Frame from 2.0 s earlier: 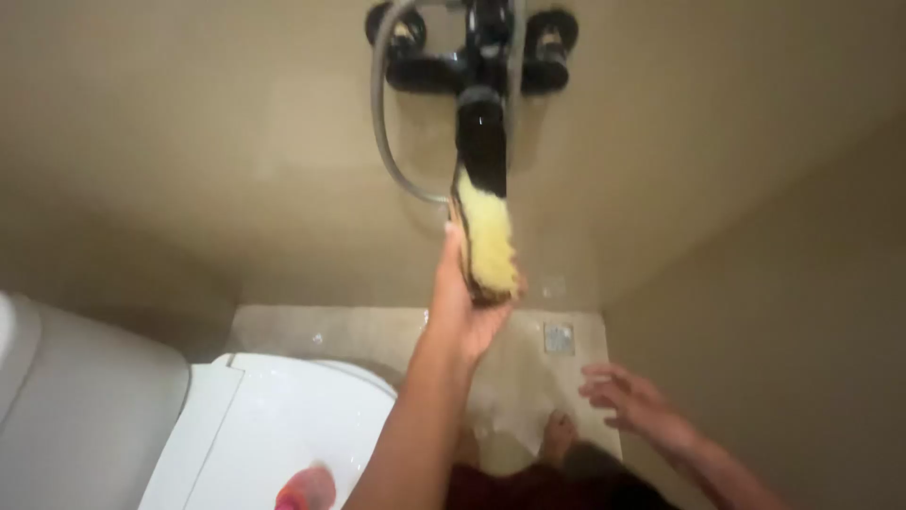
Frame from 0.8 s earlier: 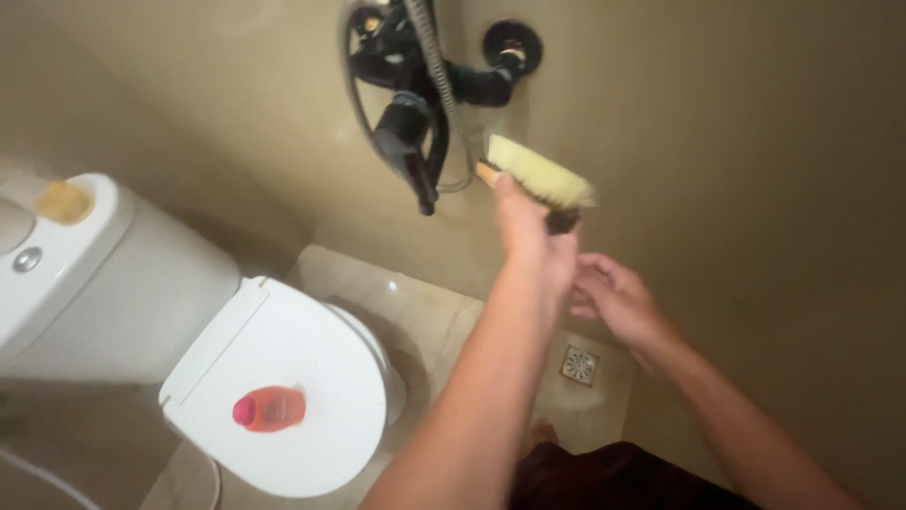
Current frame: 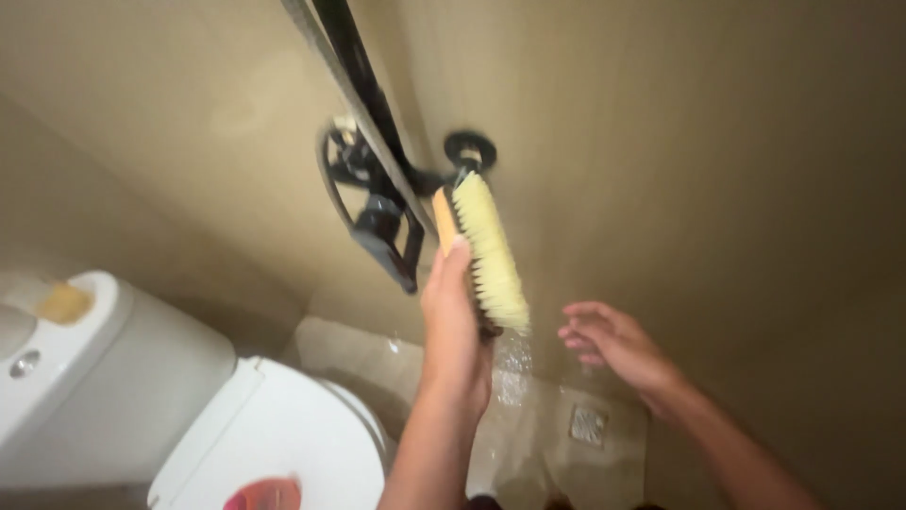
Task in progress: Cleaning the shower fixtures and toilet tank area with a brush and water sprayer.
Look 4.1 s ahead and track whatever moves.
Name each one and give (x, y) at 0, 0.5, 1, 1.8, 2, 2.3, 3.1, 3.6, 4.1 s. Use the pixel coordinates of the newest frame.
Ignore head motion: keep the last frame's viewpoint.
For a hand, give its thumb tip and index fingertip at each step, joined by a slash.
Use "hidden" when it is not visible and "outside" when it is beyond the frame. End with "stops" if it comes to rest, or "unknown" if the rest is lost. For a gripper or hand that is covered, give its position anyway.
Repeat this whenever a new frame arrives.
wooden scrub brush with yellow bristles: (483, 255) (450, 183) (455, 174) (414, 258) (341, 288) (335, 152) (330, 128) (321, 141) (312, 178)
flexible metal shower hose: (419, 215) (419, 215) (419, 215) (419, 215) (419, 215) (419, 215) (419, 215) (505, 252) (493, 280)
left hand: (460, 241)/(476, 222) (474, 209)/(439, 164) (474, 217)/(449, 151) (431, 299)/(396, 238) (349, 296)/(311, 272) (340, 185)/(312, 148) (343, 157)/(320, 118) (330, 152)/(309, 126) (313, 185)/(295, 151)
right hand: (579, 319)/(567, 314) (570, 314)/(559, 310) (564, 315)/(553, 311) (539, 309)/(531, 305) (523, 289)/(512, 286) (490, 266)/(482, 262) (456, 234)/(471, 221) (449, 234)/(449, 229) (450, 258)/(454, 258)

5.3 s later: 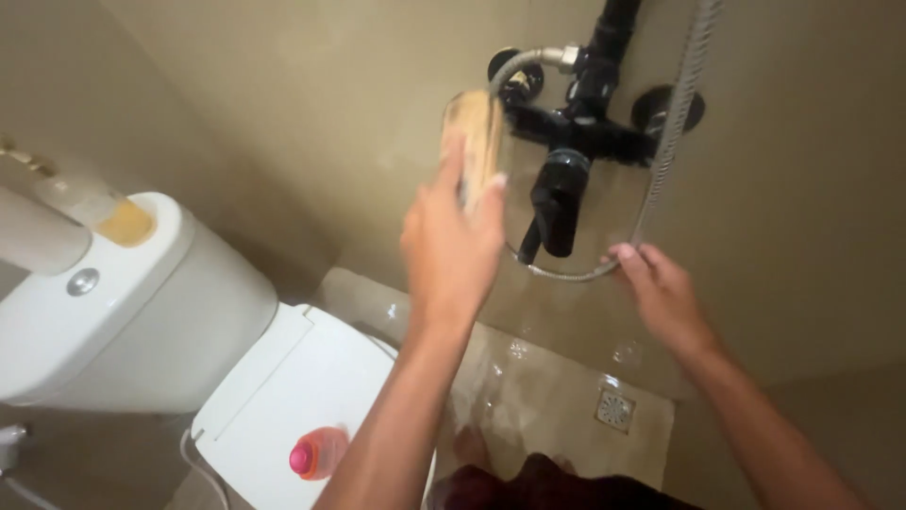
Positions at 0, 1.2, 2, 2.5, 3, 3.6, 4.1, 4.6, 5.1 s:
wooden scrub brush with yellow bristles: (473, 153) (530, 167) outside outside outside outside outside outside outside
white handheld bidet sprayer: (9, 445) (9, 445) (9, 445) (9, 445) (9, 445) outside outside outside outside
flexible metal shower hose: (592, 273) (524, 201) (524, 201) hidden hidden hidden hidden hidden hidden
left hand: (500, 191)/(454, 134) (563, 195)/(501, 159) outside outside outside outside outside outside outside
right hand: (626, 252)/(610, 257) (597, 341)/(584, 324) outside outside outside outside outside outside outside

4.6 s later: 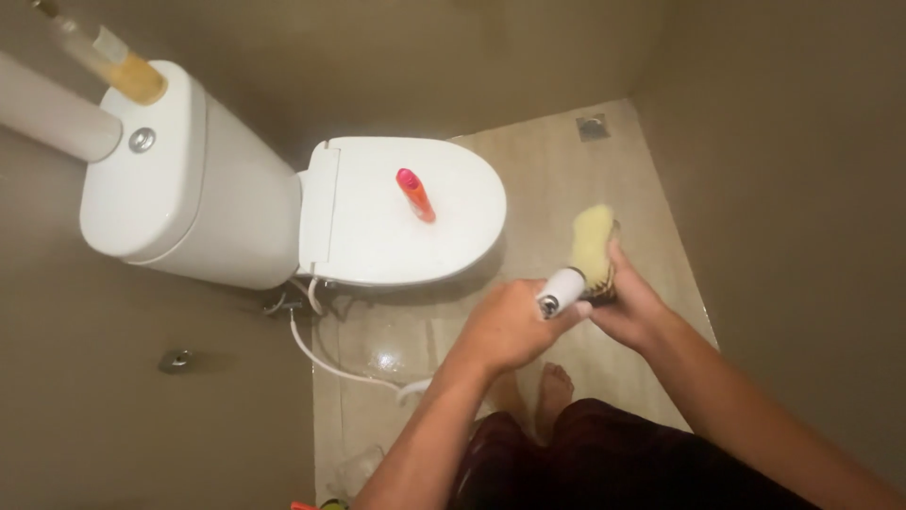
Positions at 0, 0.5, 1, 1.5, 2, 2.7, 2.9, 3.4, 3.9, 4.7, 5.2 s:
wooden scrub brush with yellow bristles: (593, 251) (590, 258) (593, 253) (618, 252) (597, 266) (595, 267) (598, 265) (598, 261) (615, 259) (522, 256) (543, 247)
white handheld bidet sprayer: (559, 293) (555, 288) (556, 294) (562, 296) (567, 280) (564, 285) (561, 282) (560, 271) (577, 314) (569, 281) (582, 276)
left hand: (590, 316)/(560, 325) (580, 306)/(552, 317) (582, 318)/(552, 325) (585, 320)/(557, 323) (592, 305)/(563, 310) (590, 306)/(562, 316) (584, 304)/(551, 315) (582, 289)/(550, 298) (600, 337)/(566, 349) (583, 295)/(559, 281) (612, 305)/(585, 255)
right hand: (613, 238)/(579, 247) (589, 287)/(611, 245) (593, 283)/(614, 247) (634, 239)/(608, 248) (616, 251)/(582, 265) (614, 258)/(582, 270) (616, 258)/(585, 270) (618, 253)/(585, 265) (620, 253)/(595, 262) (511, 322)/(511, 290) (543, 314)/(530, 293)

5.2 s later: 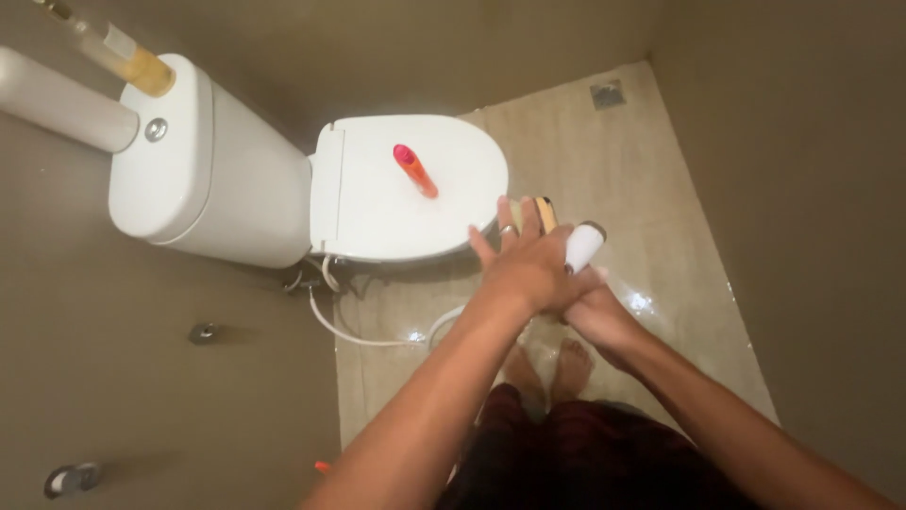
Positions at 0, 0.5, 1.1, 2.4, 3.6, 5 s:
wooden scrub brush with yellow bristles: (535, 220) (549, 343) (492, 288) (470, 285) (360, 311) (342, 293)
white handheld bidet sprayer: (582, 248) (558, 283) (523, 290) (515, 295) (378, 338) (196, 351)
left hand: (600, 276)/(576, 226) (606, 209)/(595, 227) (565, 180)/(566, 195) (545, 188)/(535, 210) (388, 378)/(392, 340) (219, 338)/(239, 341)
right hand: (534, 288)/(525, 267) (529, 317)/(533, 271) (505, 344)/(504, 309) (487, 350)/(492, 320) (367, 379)/(373, 368) (333, 291)/(335, 254)

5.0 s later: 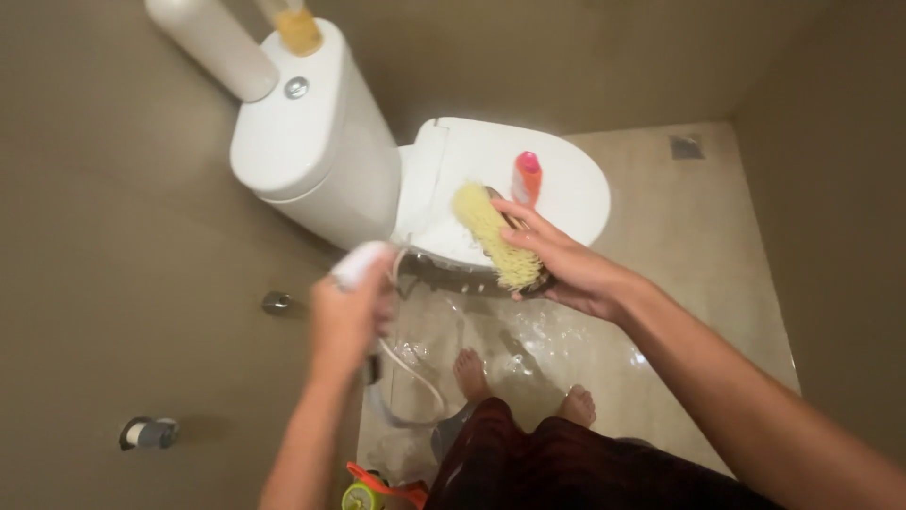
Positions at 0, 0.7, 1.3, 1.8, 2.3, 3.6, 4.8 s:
wooden scrub brush with yellow bristles: (500, 238) (415, 238) (428, 221) (465, 243) (504, 295) (604, 331) outside
white handheld bidet sprayer: (358, 269) (240, 281) (360, 261) (400, 329) (427, 451) (455, 425) (853, 461)
left hand: (385, 260)/(390, 269) (254, 264)/(272, 288) (369, 255)/(357, 274) (415, 318)/(419, 321) (441, 429)/(445, 461) (480, 419)/(460, 457) (904, 501)/(813, 469)
right hand: (505, 231)/(491, 205) (405, 231)/(416, 210) (419, 213)/(421, 198) (452, 248)/(460, 214) (499, 303)/(490, 272) (597, 341)/(595, 302) outside

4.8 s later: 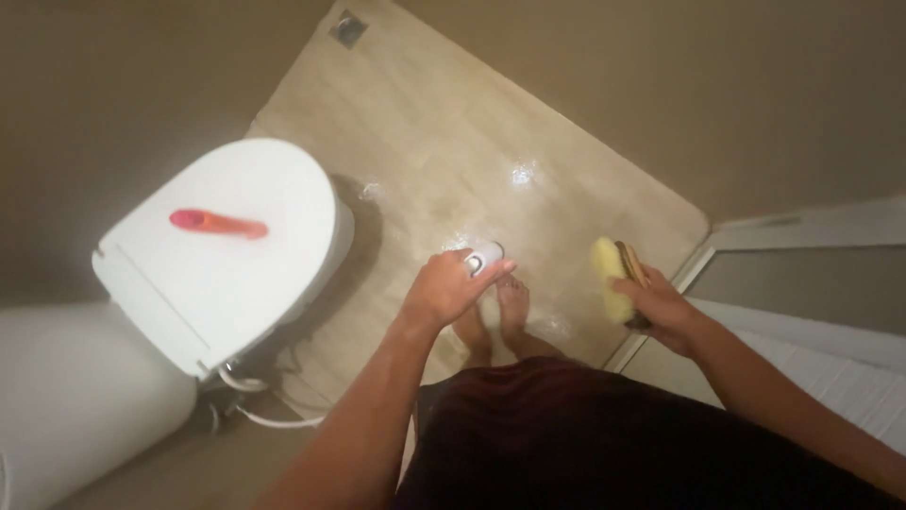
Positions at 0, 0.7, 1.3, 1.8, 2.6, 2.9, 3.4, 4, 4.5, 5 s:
wooden scrub brush with yellow bristles: (620, 283) (659, 297) (704, 315) (708, 256) (545, 211) (604, 201) (681, 322) (693, 369) (670, 348) (570, 320)
white handheld bidet sprayer: (483, 259) (554, 266) (608, 188) (551, 153) (288, 361) (284, 308) (529, 251) (554, 306) (493, 311) (351, 381)
left hand: (511, 266)/(481, 281) (581, 280)/(539, 279) (644, 201)/(594, 206) (606, 147)/(555, 175) (303, 346)/(286, 350) (308, 301)/(303, 305) (541, 266)/(527, 266) (558, 323)/(539, 305) (502, 331)/(476, 319) (369, 391)/(354, 396)
right hand: (610, 281)/(610, 272) (662, 294)/(653, 292) (706, 312)/(690, 308) (715, 256)/(701, 254) (545, 212)/(543, 200) (602, 203)/(601, 184) (676, 319)/(678, 307) (688, 364)/(682, 354) (668, 345)/(661, 341) (565, 324)/(569, 314)

